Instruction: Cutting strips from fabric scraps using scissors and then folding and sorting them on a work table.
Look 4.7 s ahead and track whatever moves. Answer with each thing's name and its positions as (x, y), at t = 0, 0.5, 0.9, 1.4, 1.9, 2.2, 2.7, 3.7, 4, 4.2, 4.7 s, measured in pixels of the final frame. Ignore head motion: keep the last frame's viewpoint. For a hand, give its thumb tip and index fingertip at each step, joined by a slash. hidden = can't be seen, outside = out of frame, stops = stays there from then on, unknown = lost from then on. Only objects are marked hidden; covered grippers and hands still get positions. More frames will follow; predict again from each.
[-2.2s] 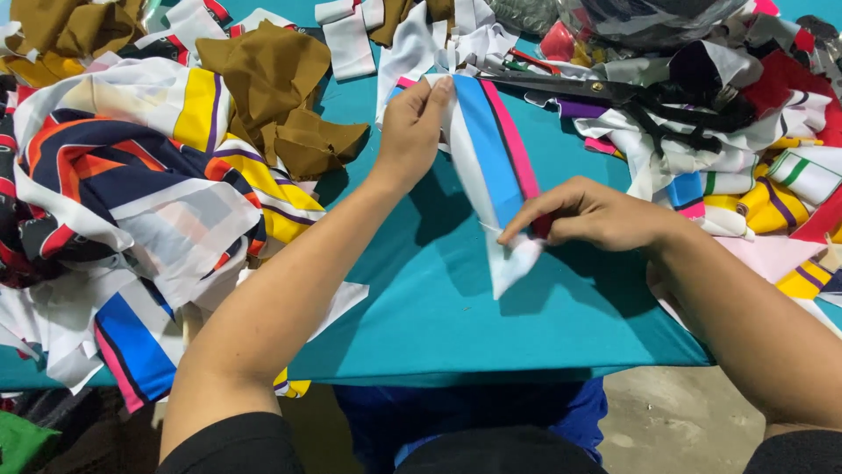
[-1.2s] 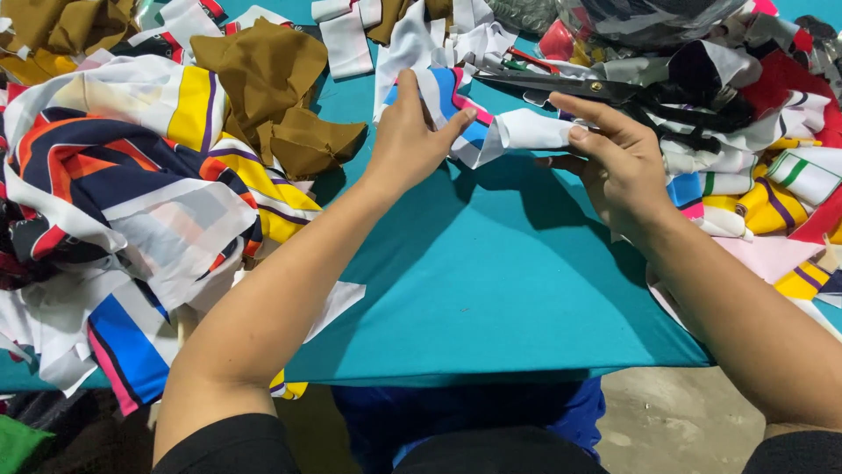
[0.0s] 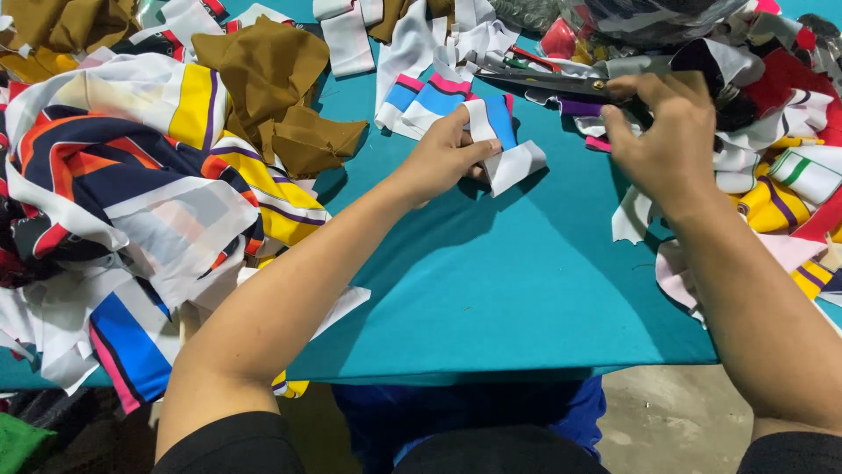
blue, white and pink striped fabric strip: (495, 129) (496, 132) (494, 128) (494, 128) (467, 104) (496, 142) (477, 119) (468, 110) (468, 110) (469, 115) (476, 121)
large black scissors: (605, 90) (609, 92) (610, 95) (625, 95) (584, 119) (562, 122) (509, 145) (480, 139) (491, 127) (543, 93) (569, 70)
left hand: (500, 144)/(489, 139) (501, 145)/(485, 142) (500, 143)/(484, 138) (503, 142)/(473, 141) (503, 124)/(483, 135) (509, 127)/(477, 129) (527, 164)/(538, 118) (501, 105)/(500, 145) (506, 124)/(507, 152) (526, 159)/(518, 147) (501, 172)/(512, 164)
right hand: (603, 108)/(613, 84) (613, 114)/(630, 77) (612, 118)/(645, 83) (611, 115)/(673, 61) (574, 139)/(610, 116) (560, 149)/(588, 124) (515, 165)/(551, 137) (531, 212)/(524, 122) (534, 196)/(532, 131) (535, 170)/(568, 113) (547, 158)/(594, 89)

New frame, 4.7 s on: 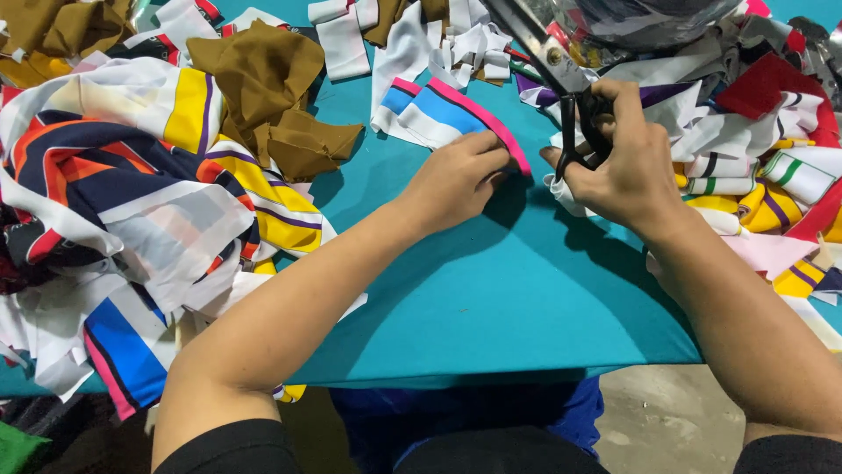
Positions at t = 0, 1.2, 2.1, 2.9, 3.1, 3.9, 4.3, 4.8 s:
blue, white and pink striped fabric strip: (471, 124) (472, 141) (483, 161) (487, 125) (465, 118) (460, 127) (453, 126) (480, 119)
large black scissors: (563, 72) (580, 87) (542, 99) stops
left hand: (496, 174)/(508, 166) (527, 195)/(525, 195) (442, 102)/(439, 102) (487, 127)/(473, 71) (448, 99)/(448, 67) (450, 116)/(437, 101) (436, 126)/(433, 112) (475, 130)/(469, 130)
right hand: (542, 159)/(588, 91) (543, 186)/(562, 123) (561, 170)/(550, 125) (573, 110)/(545, 131) (574, 108)/(553, 137) (564, 172)/(548, 114) (561, 167)/(541, 120) (560, 164)/(545, 121)

